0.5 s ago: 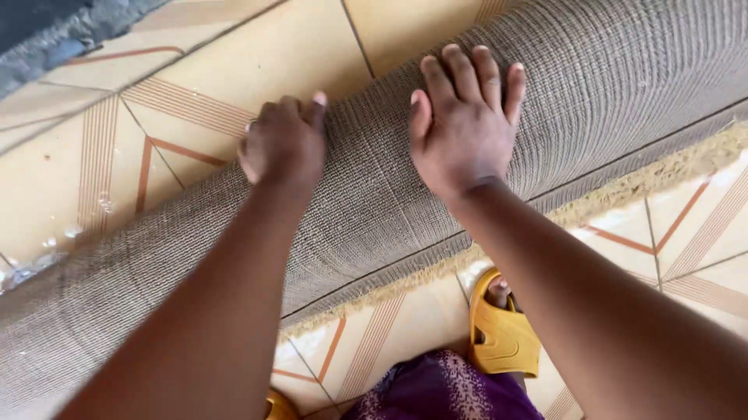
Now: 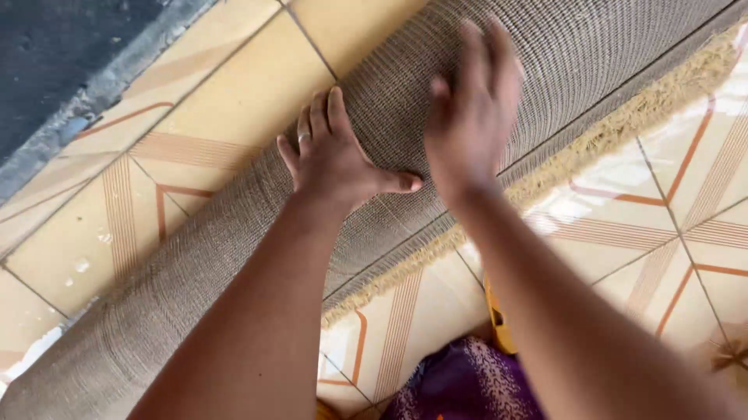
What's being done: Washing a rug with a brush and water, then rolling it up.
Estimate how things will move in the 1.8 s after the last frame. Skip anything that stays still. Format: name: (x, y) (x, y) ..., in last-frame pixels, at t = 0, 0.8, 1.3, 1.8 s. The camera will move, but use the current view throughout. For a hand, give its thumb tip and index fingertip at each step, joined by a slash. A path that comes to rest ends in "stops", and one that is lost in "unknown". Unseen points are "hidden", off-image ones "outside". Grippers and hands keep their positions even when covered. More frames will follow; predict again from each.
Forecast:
rolled-up brown rug: (380, 187) (411, 166) (411, 133) (452, 106)
left hand: (423, 195)/(331, 89) (406, 164)/(344, 63) (406, 91)/(356, 60) outside/(404, 12)
right hand: (440, 84)/(470, 44) (471, 207)/(449, 216) (472, 188)/(438, 191) (471, 192)/(444, 186)

